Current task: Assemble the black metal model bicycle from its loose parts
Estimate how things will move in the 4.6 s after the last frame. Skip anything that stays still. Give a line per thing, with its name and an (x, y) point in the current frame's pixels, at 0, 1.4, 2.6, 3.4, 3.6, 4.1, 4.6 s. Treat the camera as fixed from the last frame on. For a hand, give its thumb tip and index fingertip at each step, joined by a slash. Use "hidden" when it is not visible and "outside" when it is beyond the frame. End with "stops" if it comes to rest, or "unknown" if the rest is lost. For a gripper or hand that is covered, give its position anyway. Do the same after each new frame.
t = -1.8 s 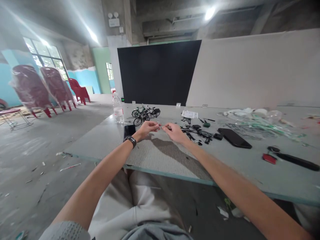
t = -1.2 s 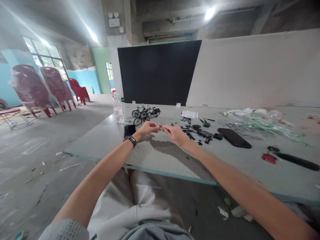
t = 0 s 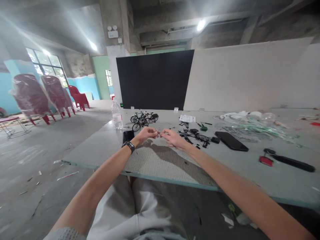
small dark screwdriver: (164, 135) (162, 133) (163, 133) (167, 134) (167, 132) (172, 129) hidden
right hand: (160, 132)/(162, 137) (158, 133)/(160, 136) (160, 132)/(159, 133) (161, 133)/(163, 136) (161, 131)/(166, 134) (164, 129)/(165, 130) (182, 128)/(180, 129)

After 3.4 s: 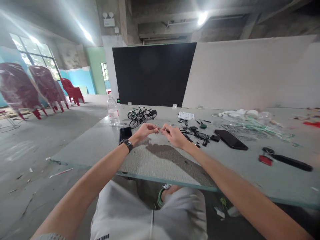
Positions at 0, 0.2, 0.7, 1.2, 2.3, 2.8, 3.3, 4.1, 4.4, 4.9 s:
small dark screwdriver: (167, 131) (167, 130) (172, 127) hidden (171, 129) stops
right hand: (161, 130)/(163, 134) (161, 129)/(166, 132) (164, 126)/(165, 127) (182, 125)/(179, 126) (163, 127)/(164, 129) (163, 127)/(164, 128) (163, 129)/(162, 129) stops

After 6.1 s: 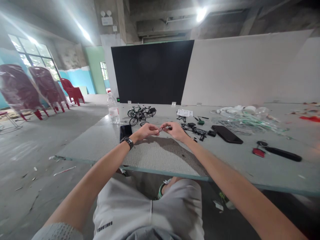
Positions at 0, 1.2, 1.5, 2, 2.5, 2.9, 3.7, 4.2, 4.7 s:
small dark screwdriver: (169, 129) (178, 127) (180, 126) (170, 127) (170, 129) (169, 130) (169, 129) (169, 127) (170, 127)
left hand: (160, 131)/(159, 134) (158, 124)/(158, 127) (158, 126)/(157, 126) stops
right hand: (161, 128)/(160, 129) (189, 132)/(194, 133) (174, 127)/(173, 127) (162, 128)/(161, 127) (162, 130)/(160, 131) (161, 131)/(160, 132) (161, 131)/(162, 133) (162, 128)/(162, 129) (162, 127)/(163, 130)

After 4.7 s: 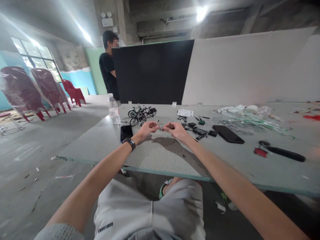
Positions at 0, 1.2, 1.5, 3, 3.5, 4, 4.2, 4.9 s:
partly assembled black model bicycle: (138, 118) (138, 118) (138, 118) (142, 114) (160, 124) (167, 129) (167, 129) (164, 131)
small silver model handlebar: (159, 126) (161, 127) (161, 126) (164, 124) (165, 120) stops
left hand: (161, 127)/(158, 127) (162, 128)/(160, 127) (161, 126)/(159, 126) (142, 111)/(140, 115) (160, 121)/(160, 119) (170, 126)/(168, 120) (171, 129)/(164, 117) (160, 123)/(158, 125)
right hand: (162, 127)/(164, 130) (163, 130)/(164, 130) (163, 126)/(162, 129) (163, 123)/(162, 129) (164, 121)/(162, 124) (167, 118)/(168, 124) (167, 120)/(165, 126) (167, 119)/(165, 122)

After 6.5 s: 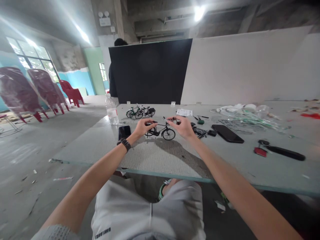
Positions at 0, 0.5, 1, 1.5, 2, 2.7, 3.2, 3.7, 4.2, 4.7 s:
partly assembled black model bicycle: (159, 131) (159, 130) (159, 130) (158, 129) (158, 129) (160, 130) (160, 130) (160, 130) (161, 128) (158, 124)
small dark screwdriver: (177, 122) (176, 123) (171, 125) (171, 124) (172, 124) (173, 124) stops

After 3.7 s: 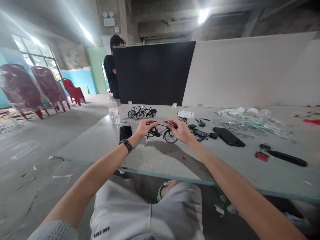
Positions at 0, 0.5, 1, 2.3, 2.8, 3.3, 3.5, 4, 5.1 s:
partly assembled black model bicycle: (162, 131) (163, 129) (159, 125) (163, 122) (163, 123) (162, 123) (163, 125) (157, 123) (153, 117)
small silver model handlebar: (166, 122) (169, 120) (164, 116) (158, 111) (159, 111) (158, 111) (160, 112) (156, 112) (155, 108)
left hand: (160, 122)/(157, 124) (160, 123)/(158, 122) (156, 120)/(154, 119) (157, 122)/(155, 124) (158, 122)/(155, 124) (158, 123)/(155, 126) (158, 124)/(155, 127) (151, 120)/(148, 120) (150, 116)/(148, 115)
right hand: (166, 124)/(164, 122) (168, 123)/(166, 119) (168, 125)/(170, 124) (166, 122)/(165, 123) (165, 124)/(161, 124) (165, 126)/(161, 130) (164, 126)/(163, 134) unknown

